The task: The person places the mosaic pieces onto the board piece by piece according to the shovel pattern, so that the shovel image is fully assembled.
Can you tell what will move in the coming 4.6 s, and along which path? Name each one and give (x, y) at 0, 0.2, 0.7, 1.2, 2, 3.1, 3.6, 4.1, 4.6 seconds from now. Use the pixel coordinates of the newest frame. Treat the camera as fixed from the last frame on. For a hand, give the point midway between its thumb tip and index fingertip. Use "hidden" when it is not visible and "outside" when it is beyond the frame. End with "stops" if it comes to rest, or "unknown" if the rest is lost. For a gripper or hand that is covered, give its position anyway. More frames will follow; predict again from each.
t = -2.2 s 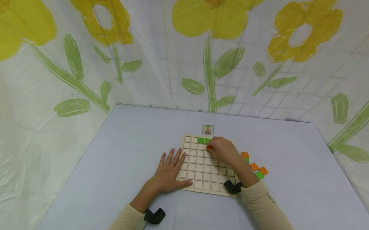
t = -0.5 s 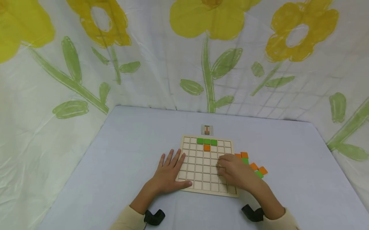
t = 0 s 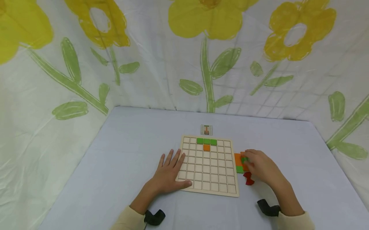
orange square tile: (246, 167) (246, 167) (247, 168) (247, 167) (246, 167) (237, 164) (228, 161) (220, 158) (212, 156)
right hand: (240, 160) (244, 160) (243, 170) (241, 170) (241, 170) (232, 165) (223, 164) (215, 161) (208, 160)

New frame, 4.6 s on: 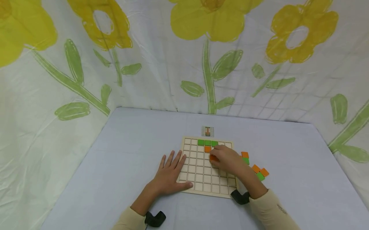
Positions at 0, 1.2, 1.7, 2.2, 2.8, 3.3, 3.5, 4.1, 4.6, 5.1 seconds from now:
right hand: (209, 161) (203, 159) (203, 159) (205, 160) (224, 166) (253, 171) (251, 172) (251, 170) (250, 169) (245, 168)

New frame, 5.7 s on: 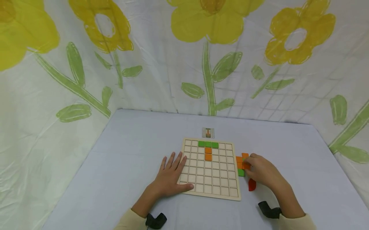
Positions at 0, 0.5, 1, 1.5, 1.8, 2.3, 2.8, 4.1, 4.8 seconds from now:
orange square tile: (246, 165) (243, 165) (239, 166) (233, 166) (230, 166) (224, 165) (216, 164) (208, 164) (207, 164)
right hand: (242, 169) (239, 167) (235, 169) (229, 168) (226, 168) (220, 167) (212, 166) (205, 167) (209, 170)

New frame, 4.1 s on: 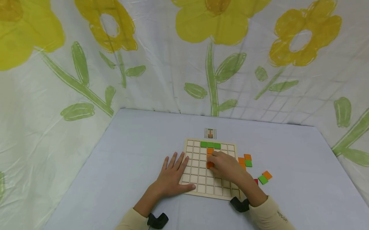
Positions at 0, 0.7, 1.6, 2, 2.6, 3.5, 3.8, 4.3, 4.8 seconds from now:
right hand: (207, 167) (211, 171) (241, 168) (243, 168) (241, 168) (241, 169) (241, 169) (240, 169) (236, 169)

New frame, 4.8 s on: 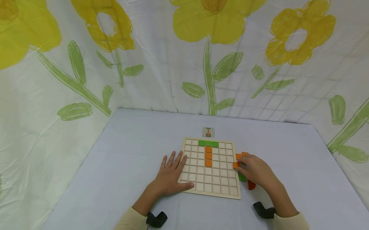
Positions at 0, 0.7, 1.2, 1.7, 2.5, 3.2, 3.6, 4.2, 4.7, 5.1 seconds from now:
orange square tile: (236, 165) (230, 166) (225, 167) (223, 167) (214, 164) (205, 164) (201, 163) stops
right hand: (234, 167) (228, 169) (223, 169) (222, 169) (212, 166) (204, 168) (200, 167) (197, 166) stops

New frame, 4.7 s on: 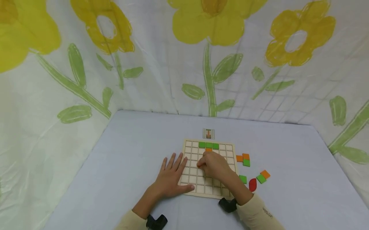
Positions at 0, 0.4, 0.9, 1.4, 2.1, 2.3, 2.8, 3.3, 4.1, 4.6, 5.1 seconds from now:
right hand: (197, 167) (197, 168) (207, 162) (238, 152) (237, 158) (238, 157) (240, 157) (239, 156) (236, 156) (234, 156) (230, 158)

